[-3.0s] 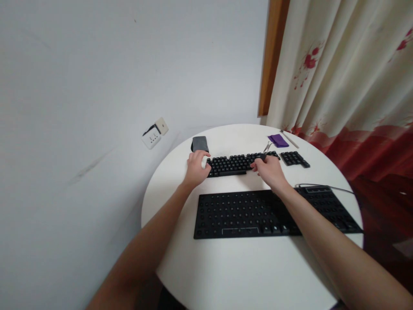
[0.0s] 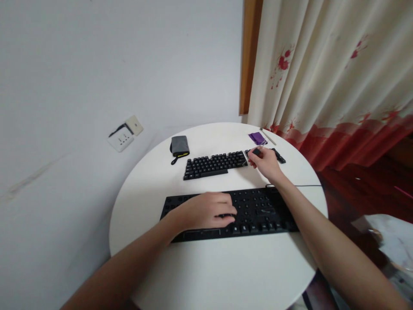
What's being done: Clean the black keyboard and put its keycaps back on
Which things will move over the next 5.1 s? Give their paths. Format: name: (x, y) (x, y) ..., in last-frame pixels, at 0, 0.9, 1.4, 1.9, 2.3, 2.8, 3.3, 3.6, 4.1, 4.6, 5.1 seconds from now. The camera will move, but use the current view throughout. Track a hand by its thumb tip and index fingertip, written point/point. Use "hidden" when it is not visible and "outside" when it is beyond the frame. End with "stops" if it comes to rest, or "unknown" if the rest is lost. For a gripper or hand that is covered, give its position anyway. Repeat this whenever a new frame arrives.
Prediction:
wire keycap puller with black handle: (257, 152) (274, 147) (273, 146) (271, 147) (271, 147) (271, 147) (271, 148) (271, 146) (273, 147) (245, 216) (237, 216)
black keycap: (226, 216) (233, 171) stops
left hand: (233, 218)/(235, 217) (237, 175)/(234, 172) (237, 177)/(234, 172) (234, 172)/(234, 171) (233, 173)/(233, 170) (233, 173)/(231, 171) (233, 172)/(234, 165) (238, 169)/(239, 170) (240, 174)/(242, 175) (240, 176)/(242, 177) (240, 177)/(242, 179)
right hand: (249, 154)/(249, 156) (264, 144)/(264, 146) (264, 146)/(264, 146) (262, 146)/(262, 148) (262, 147)/(262, 148) (262, 147)/(262, 148) (262, 147)/(262, 148) (262, 145)/(262, 147) (274, 136)/(270, 144) (237, 217)/(236, 220) (230, 224)/(236, 231)

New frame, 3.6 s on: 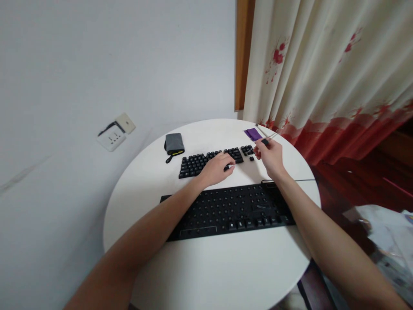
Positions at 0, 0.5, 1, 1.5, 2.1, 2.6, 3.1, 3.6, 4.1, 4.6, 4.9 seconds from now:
wire keycap puller with black handle: (265, 142) (267, 143) (239, 213) (232, 213) (238, 199) (254, 182) (264, 161) stops
black keycap: (232, 226) (232, 226) (232, 226) (232, 226) (232, 226) (232, 226) (233, 199) (235, 178) (236, 162) (235, 167) (230, 166)
left hand: (233, 166)/(234, 167) (235, 171)/(237, 172) (235, 173)/(237, 174) (235, 174)/(237, 176) (235, 174)/(240, 175) (237, 176)/(240, 178) (230, 243)/(232, 232) (232, 223)/(234, 223) (237, 165)/(240, 165) (238, 170)/(238, 168) (234, 167)/(233, 167)
right hand: (257, 141)/(257, 144) (268, 133)/(264, 140) (231, 214)/(231, 217) (225, 221)/(231, 228) (232, 196)/(236, 208) (250, 180)/(244, 180) (257, 161)/(253, 164) stops

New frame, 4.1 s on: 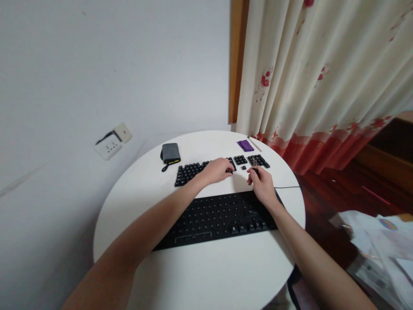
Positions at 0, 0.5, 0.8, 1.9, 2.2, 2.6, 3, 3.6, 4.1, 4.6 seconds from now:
wire keycap puller with black handle: (256, 171) (255, 172) (255, 172) (255, 172) (255, 172) (255, 172) (254, 172) (255, 172) (246, 214) (250, 223)
left hand: (231, 174)/(233, 173) (232, 179)/(232, 176) (228, 176)/(228, 175) (228, 178)/(231, 176) (227, 177)/(233, 169) (227, 176)/(232, 166) (227, 176)/(232, 166) (230, 175)/(234, 165) (231, 174)/(236, 167) (232, 175)/(237, 171)
right hand: (251, 170)/(248, 173) (250, 170)/(247, 174) (250, 170)/(247, 173) (249, 171)/(247, 174) (249, 171)/(247, 175) (248, 171)/(246, 175) (249, 172)/(246, 175) (250, 170)/(246, 173) (239, 213)/(236, 217) (241, 219)/(242, 228)

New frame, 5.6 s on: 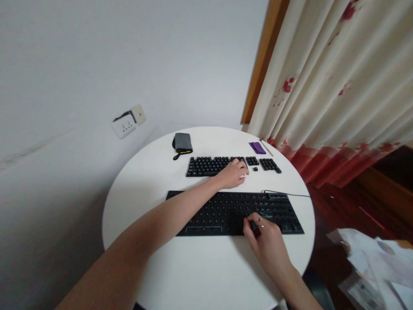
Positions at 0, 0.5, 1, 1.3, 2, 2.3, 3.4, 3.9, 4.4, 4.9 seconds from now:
wire keycap puller with black handle: (255, 226) (268, 221) (278, 160) (271, 168) (267, 169) (269, 168) (269, 168) (278, 167) stops
black keycap: (247, 226) (247, 225) (258, 165) (253, 172) (248, 168) (248, 167) (247, 170) (244, 174) (242, 172) (241, 171)
left hand: (244, 178)/(248, 177) (244, 178)/(249, 177) (253, 178)/(258, 164) (256, 178)/(255, 173) (253, 171)/(254, 169) (253, 171)/(255, 167) (254, 172)/(257, 171) (247, 177)/(247, 176) (245, 175)/(245, 173) (244, 174)/(245, 170)
right hand: (246, 222)/(247, 230) (260, 214)/(258, 226) (270, 158)/(269, 163) (264, 164)/(263, 168) (264, 163)/(258, 168) (264, 163)/(256, 165) (264, 163)/(258, 167) (272, 161)/(266, 166) stops

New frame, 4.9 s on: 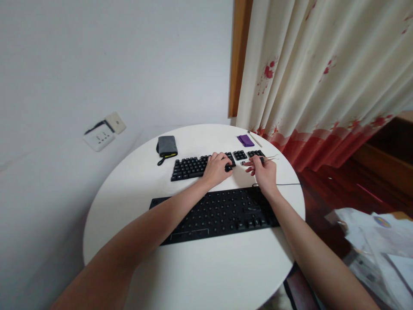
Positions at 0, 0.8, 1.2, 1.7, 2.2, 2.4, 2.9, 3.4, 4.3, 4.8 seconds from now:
wire keycap puller with black handle: (261, 160) (260, 187) (260, 215) (245, 223) (257, 217) (260, 215) (265, 156) (250, 160) (259, 157) (267, 156)
black keycap: (241, 226) (241, 226) (241, 226) (241, 225) (241, 224) (241, 224) (241, 164) (228, 161) (230, 163) (239, 168)
left hand: (231, 170)/(231, 166) (232, 166)/(233, 162) (229, 166)/(232, 163) (229, 166)/(231, 165) (228, 167)/(231, 165) (228, 166)/(231, 165) (235, 163)/(239, 155) (236, 165)/(238, 159) (235, 164)/(238, 159) (241, 170)/(241, 169)
right hand: (254, 154)/(249, 161) (250, 183)/(252, 188) (249, 210)/(253, 218) (238, 222)/(239, 228) (246, 213)/(248, 225) (248, 209)/(250, 218) (254, 151)/(254, 156) (240, 157)/(238, 160) (252, 151)/(248, 158) (261, 148)/(256, 155)

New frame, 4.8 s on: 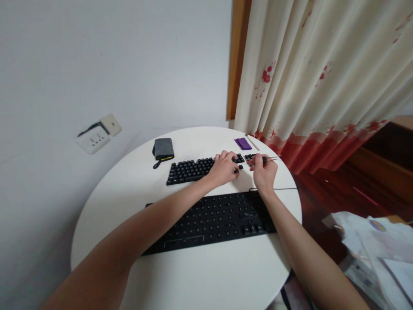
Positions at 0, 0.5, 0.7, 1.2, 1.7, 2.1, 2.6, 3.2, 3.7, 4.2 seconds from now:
wire keycap puller with black handle: (264, 160) (262, 160) (263, 160) (261, 160) (260, 160) (260, 160) (266, 187) (258, 225) (265, 222) (269, 163)
black keycap: (246, 231) (246, 231) (246, 231) (246, 231) (246, 231) (246, 231) (246, 231) (246, 231) (248, 229) (252, 169)
left hand: (238, 174)/(238, 173) (235, 175)/(235, 171) (234, 175)/(234, 172) (234, 174)/(234, 164) (233, 173)/(235, 163) (233, 173)/(235, 163) (236, 170)/(239, 165) (235, 169)/(238, 167) (234, 169)/(238, 167) (240, 168)/(243, 161)
right hand: (258, 152)/(252, 159) (257, 152)/(252, 159) (256, 153)/(252, 159) (254, 154)/(249, 160) (253, 154)/(249, 160) (253, 153)/(249, 160) (254, 183)/(252, 190) (249, 218)/(247, 226) (254, 215)/(253, 224) (260, 158)/(258, 166)

